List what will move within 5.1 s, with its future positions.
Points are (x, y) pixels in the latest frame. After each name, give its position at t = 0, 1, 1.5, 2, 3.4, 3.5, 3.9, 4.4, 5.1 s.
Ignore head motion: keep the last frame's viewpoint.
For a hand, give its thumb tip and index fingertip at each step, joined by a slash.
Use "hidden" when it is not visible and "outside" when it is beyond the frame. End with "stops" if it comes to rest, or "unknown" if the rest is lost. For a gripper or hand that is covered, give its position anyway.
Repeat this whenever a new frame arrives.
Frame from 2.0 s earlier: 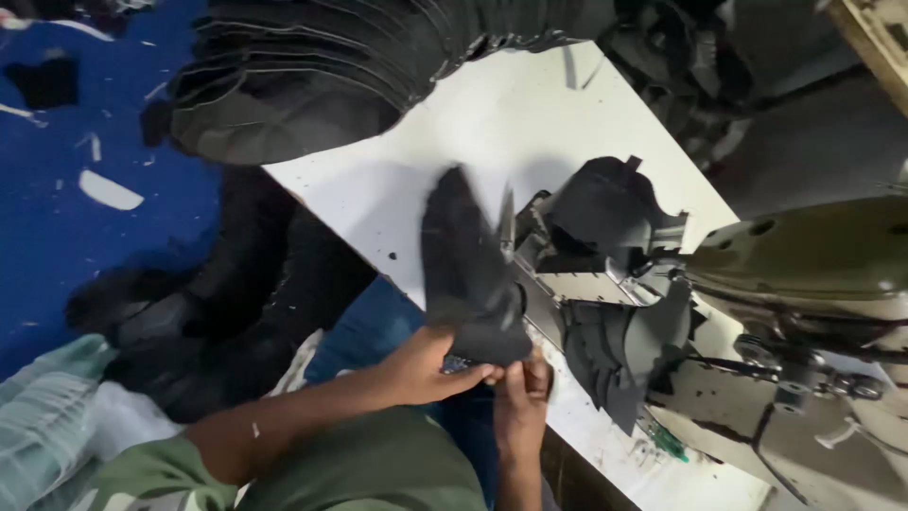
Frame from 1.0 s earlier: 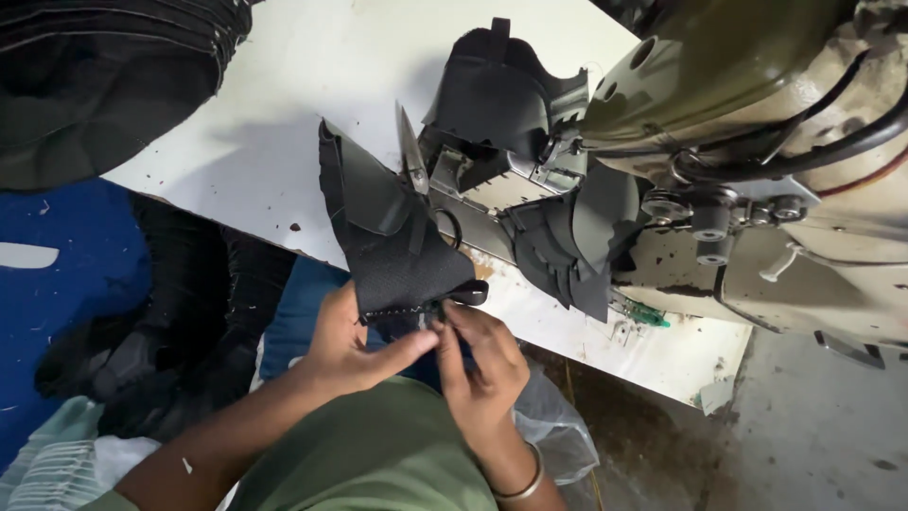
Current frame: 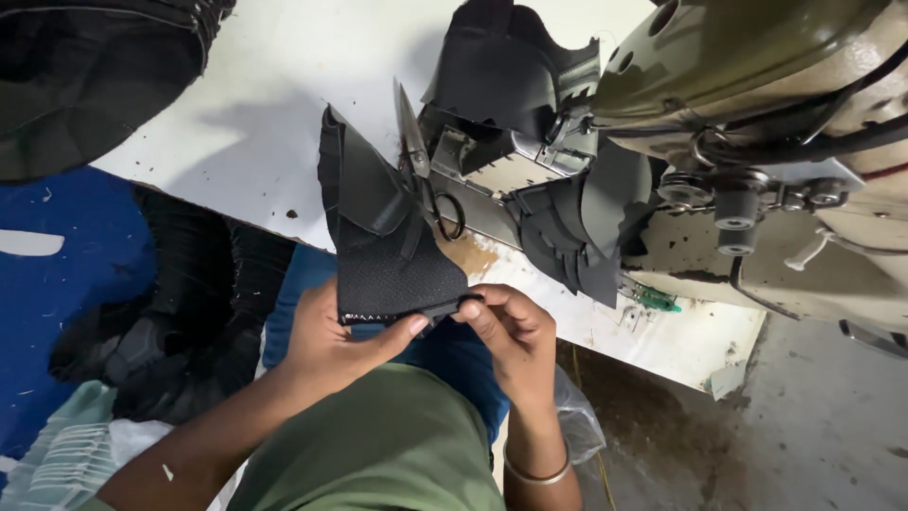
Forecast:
black shoe upper: (383, 241) (378, 213) (370, 203) (369, 221) (360, 202) (352, 204) (350, 211) (357, 217) (362, 229)
gray curved heel panel: hidden hidden (569, 298) (450, 339) (424, 290) (412, 292) (411, 284) (390, 291) (385, 286)
left hand: (418, 325)/(417, 285) (412, 297)/(404, 265) (399, 278)/(392, 246) (402, 302)/(391, 275) (376, 289)/(388, 299) (409, 311)/(417, 294) (415, 307)/(414, 287) (393, 312)/(390, 292) (395, 317)/(399, 277)
right hand: (470, 309)/(468, 295) (591, 191)/(634, 192) (609, 317)/(602, 304) (489, 345)/(499, 327) (453, 306)/(496, 311) (452, 304)/(495, 312) (439, 310)/(478, 283) (410, 318)/(430, 240) (407, 330)/(429, 263)

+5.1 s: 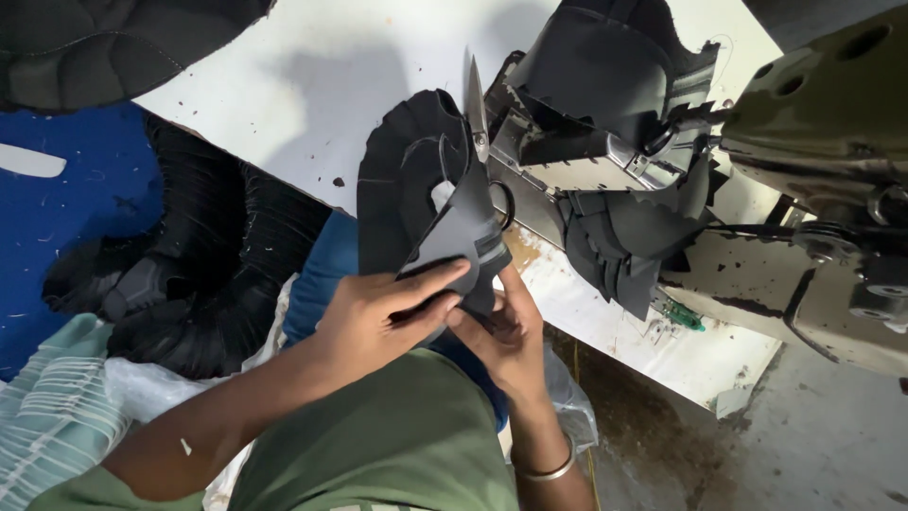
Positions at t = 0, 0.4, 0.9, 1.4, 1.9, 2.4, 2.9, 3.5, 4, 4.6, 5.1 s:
black shoe upper: (423, 206) (491, 312) (641, 251) (627, 214) (624, 210) (585, 194) (623, 170) (618, 175) (619, 181) (629, 119) (617, 103)
gray curved heel panel: (440, 270) (422, 336) (565, 252) (565, 191) (570, 181) (551, 156) (588, 150) (581, 139) (592, 136) (598, 122) (590, 105)
left hand: (450, 306)/(462, 265) (427, 388)/(441, 292) (569, 298)/(629, 223) (578, 215)/(638, 163) (593, 189)/(646, 162) (612, 166)/(621, 148) (638, 177)/(646, 118) (632, 158)/(654, 100) (631, 153)/(670, 92) (633, 127)/(659, 45) (641, 107)/(653, 25)
right hand: (453, 317)/(483, 250) (518, 343)/(566, 328) (666, 300)/(654, 267) (658, 248)/(656, 205) (669, 226)/(670, 186) (647, 171)/(661, 137) (671, 108)/(667, 72) (670, 184)/(702, 164) (586, 236)/(601, 254) (641, 195)/(658, 199) (658, 191)/(680, 169)

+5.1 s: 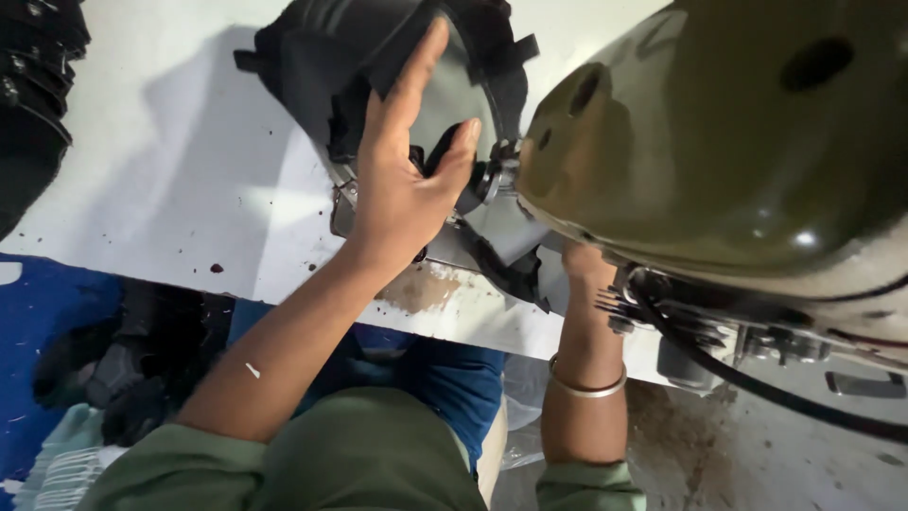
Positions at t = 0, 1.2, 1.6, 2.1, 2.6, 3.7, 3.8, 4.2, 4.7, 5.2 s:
black shoe upper: (475, 114) (421, 79) stops
black shoe upper: (319, 71) (148, 36) (73, 84) hidden hidden hidden hidden hidden hidden hidden
black shoe upper: hidden hidden hidden hidden hidden (293, 325) (284, 333) (264, 361) (285, 345) (315, 339)
gray curved heel panel: (451, 121) (404, 105) stops
black-handled scissors: hidden (352, 277) (320, 231) (331, 248) (316, 236) (348, 217) stops
left hand: (475, 133)/(437, 48) (223, 136)/(151, 78) (163, 188)/(92, 159) (200, 87)/(164, 34) outside (340, 425)/(342, 387) (342, 425)/(344, 386) (341, 465)/(333, 397) (335, 446)/(340, 398) (367, 430)/(358, 393)
right hand: (558, 193)/(581, 159) (373, 328)/(384, 324) (344, 284)/(352, 286) (348, 290)/(358, 283) (345, 315)/(363, 297) (466, 373)/(470, 364) (460, 394)/(471, 386) (363, 428)/(366, 412) (402, 396)/(400, 382) (434, 384)/(424, 385)

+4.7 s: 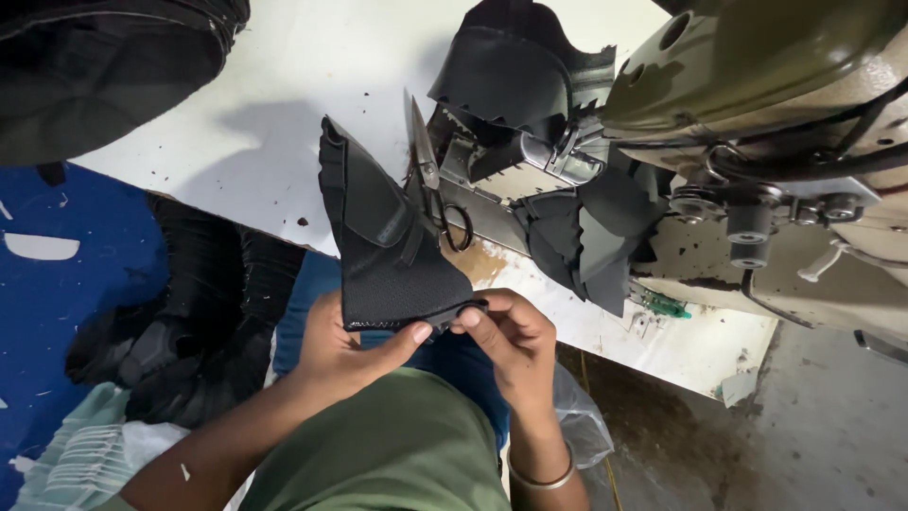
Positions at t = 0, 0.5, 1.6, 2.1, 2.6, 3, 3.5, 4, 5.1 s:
black shoe upper: (386, 248) (405, 254) (377, 226) (391, 218) (388, 215) (373, 202) (359, 210) (370, 223) (425, 317)
gray curved heel panel: hidden (624, 231) (544, 282) (394, 328) (397, 337) (417, 304) (399, 289) (383, 301) (352, 352)
left hand: (422, 332)/(431, 292) (440, 336)/(437, 301) (409, 304)/(406, 276) (403, 333)/(400, 305) (398, 328)/(402, 301) (385, 287)/(420, 285) (421, 311)/(426, 294) (401, 319)/(394, 307) (381, 388)/(375, 303)
right hand: (470, 317)/(467, 307) (496, 313)/(484, 316) (568, 302)/(565, 296) (448, 340)/(486, 339) (446, 330)/(488, 336) (460, 306)/(503, 322) (449, 307)/(492, 284) (420, 320)/(432, 250) (435, 340)/(467, 344)

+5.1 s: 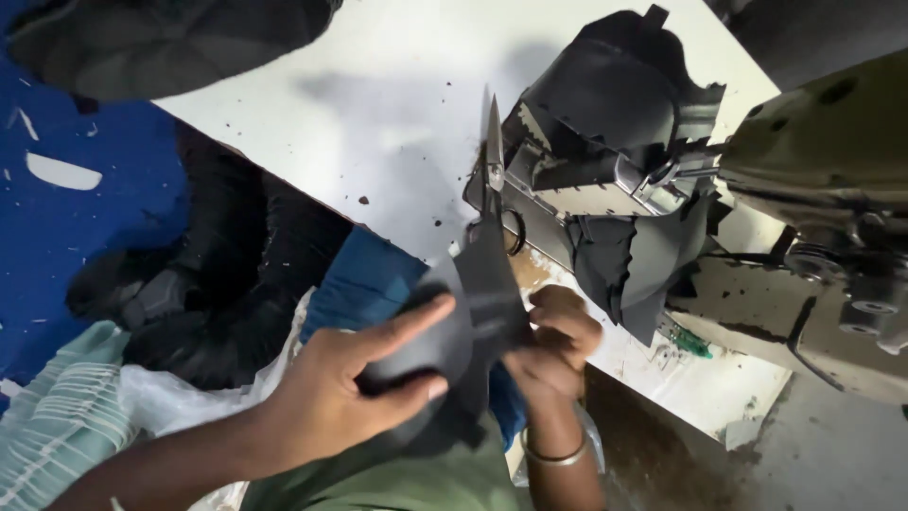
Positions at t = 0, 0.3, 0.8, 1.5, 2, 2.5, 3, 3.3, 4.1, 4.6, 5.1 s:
black shoe upper: (485, 319) (561, 344) (658, 241) (649, 226) (621, 221) (635, 205) (657, 183) (660, 178) (648, 195) (661, 151) (634, 126)
gray curved heel panel: (426, 348) (490, 366) (606, 225) (602, 197) (577, 189) (609, 168) (639, 165) (645, 152) (630, 154) (640, 153) (617, 123)
left hand: (433, 385)/(442, 299) (482, 405)/(528, 310) (578, 267)/(631, 207) (571, 227)/(626, 186) (591, 209)/(630, 187) (629, 191)/(625, 177) (637, 208)/(641, 156) (636, 194)/(646, 138) (629, 178)/(665, 130) (635, 166)/(667, 92) (643, 142)/(659, 67)
right hand: (487, 343)/(523, 353) (578, 364)/(568, 343) (657, 272)/(651, 252) (648, 267)/(646, 231) (644, 268)/(647, 228) (655, 174)/(675, 138) (654, 145)/(667, 107) (668, 138)/(670, 101) (588, 251)/(604, 259) (642, 224)/(652, 240) (648, 224)/(671, 211)

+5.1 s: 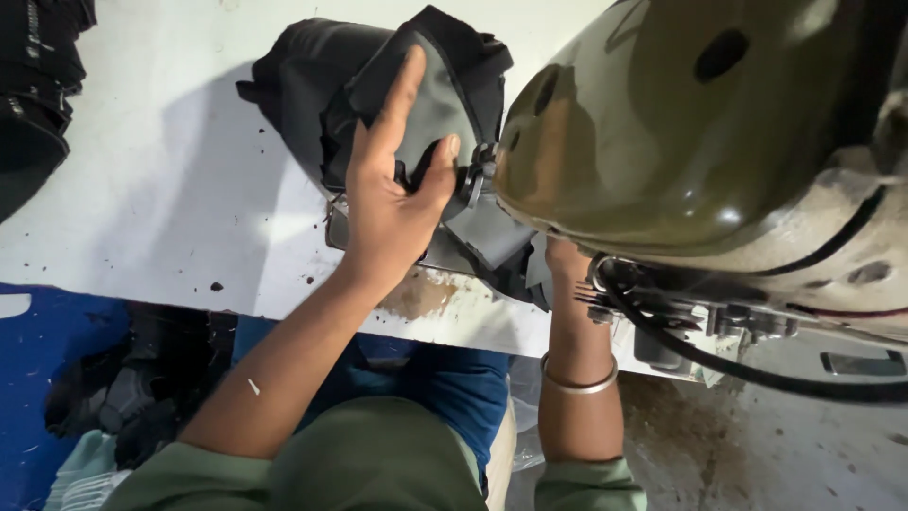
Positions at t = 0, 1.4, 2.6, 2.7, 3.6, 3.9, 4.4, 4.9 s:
black shoe upper: (312, 92) (135, 110) hidden hidden hidden hidden hidden hidden
black shoe upper: (457, 121) (385, 93) stops
black shoe upper: hidden hidden hidden outside (290, 328) (292, 337) (301, 336) (305, 323)
gray curved heel panel: (433, 128) (372, 117) stops
black-handled scissors: hidden (320, 254) (319, 238) (326, 241) (345, 225) stops
left hand: (451, 152)/(413, 72) (237, 191)/(197, 167) (38, 117)/(17, 87) (44, 133)/(4, 109) (343, 409)/(337, 372) (346, 430)/(343, 380) (348, 429)/(345, 386) (362, 409)/(354, 372)
right hand: (545, 200)/(571, 172) (343, 325)/(351, 301) (356, 315)/(370, 305) (363, 327)/(372, 323) (463, 375)/(470, 371) (375, 409)/(380, 404) (408, 385)/(408, 368) (423, 369)/(421, 354)

